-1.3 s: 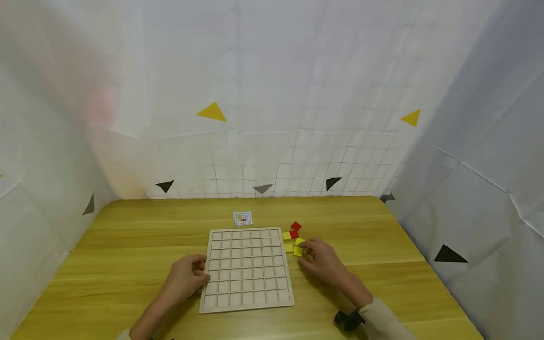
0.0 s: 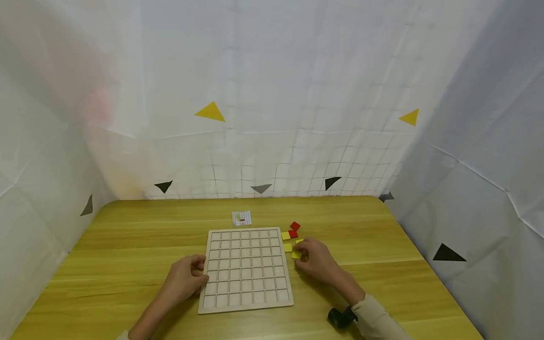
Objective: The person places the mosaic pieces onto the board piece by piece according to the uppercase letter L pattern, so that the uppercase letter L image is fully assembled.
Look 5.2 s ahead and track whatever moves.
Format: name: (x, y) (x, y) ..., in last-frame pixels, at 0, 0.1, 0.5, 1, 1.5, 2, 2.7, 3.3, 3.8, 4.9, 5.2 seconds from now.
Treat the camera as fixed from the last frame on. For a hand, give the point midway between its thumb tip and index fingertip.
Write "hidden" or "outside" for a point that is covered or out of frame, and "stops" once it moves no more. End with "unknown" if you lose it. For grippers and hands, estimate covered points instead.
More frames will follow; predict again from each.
yellow square mosaic tile: (296, 254) (296, 254) (297, 255) (296, 253) (289, 253) (282, 251) (271, 251) (262, 250) (253, 248) (239, 246) (237, 246)
right hand: (299, 256) (299, 256) (300, 256) (298, 254) (292, 253) (286, 252) (273, 252) (265, 250) (256, 249) (241, 247) (240, 246)

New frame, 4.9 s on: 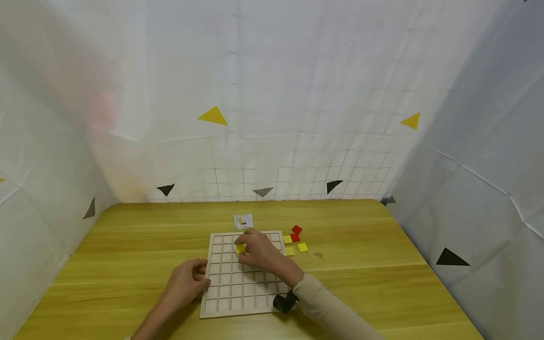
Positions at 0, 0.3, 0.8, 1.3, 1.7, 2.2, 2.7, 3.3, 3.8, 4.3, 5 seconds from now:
right hand: (243, 250) (242, 249) (240, 247) (240, 248) (239, 248) (240, 248) (242, 245) (251, 252) (260, 261) (273, 263) (289, 263)

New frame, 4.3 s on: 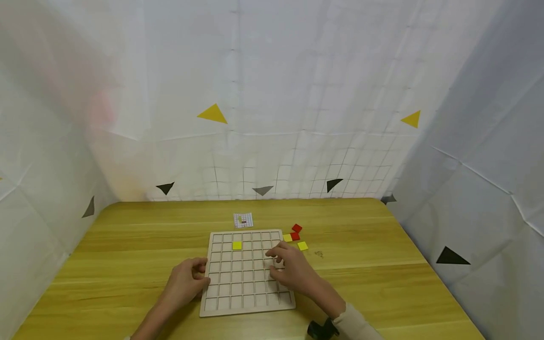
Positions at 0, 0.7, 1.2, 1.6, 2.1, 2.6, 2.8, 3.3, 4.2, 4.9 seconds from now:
right hand: (273, 262) (288, 262) (299, 259) (307, 253) stops

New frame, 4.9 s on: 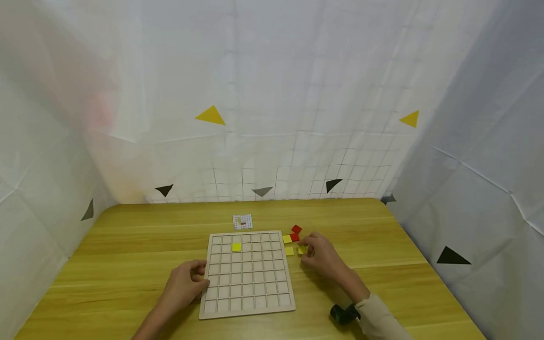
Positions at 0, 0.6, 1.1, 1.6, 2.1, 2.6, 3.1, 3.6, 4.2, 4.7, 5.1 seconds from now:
yellow square mosaic tile: (303, 250) (298, 252) (294, 252) (287, 252) (281, 253) (275, 253) (267, 254) (261, 255) (253, 255) (248, 256) (242, 256)
right hand: (307, 251) (302, 253) (297, 254) (291, 254) (285, 254) (279, 254) (271, 255) (265, 256) (257, 257) (252, 258) (246, 258)

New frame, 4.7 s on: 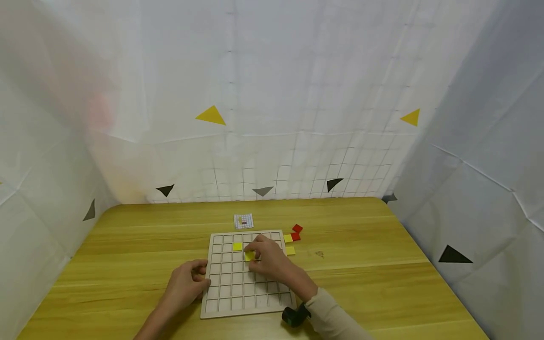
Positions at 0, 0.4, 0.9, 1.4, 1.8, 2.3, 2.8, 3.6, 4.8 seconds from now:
yellow square mosaic tile: (249, 256) (243, 255) (240, 254) stops
right hand: (253, 258) (247, 257) (244, 256) (241, 257) (241, 257) (241, 258) (240, 258) (247, 260) (264, 265)

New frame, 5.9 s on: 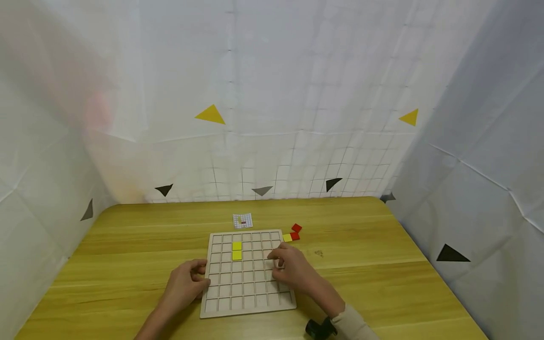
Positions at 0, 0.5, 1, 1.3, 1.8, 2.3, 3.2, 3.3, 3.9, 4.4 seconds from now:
right hand: (277, 264) (285, 260) (291, 256) (295, 254) (297, 251) (294, 251) (292, 252) (292, 252) (294, 250) (289, 249)

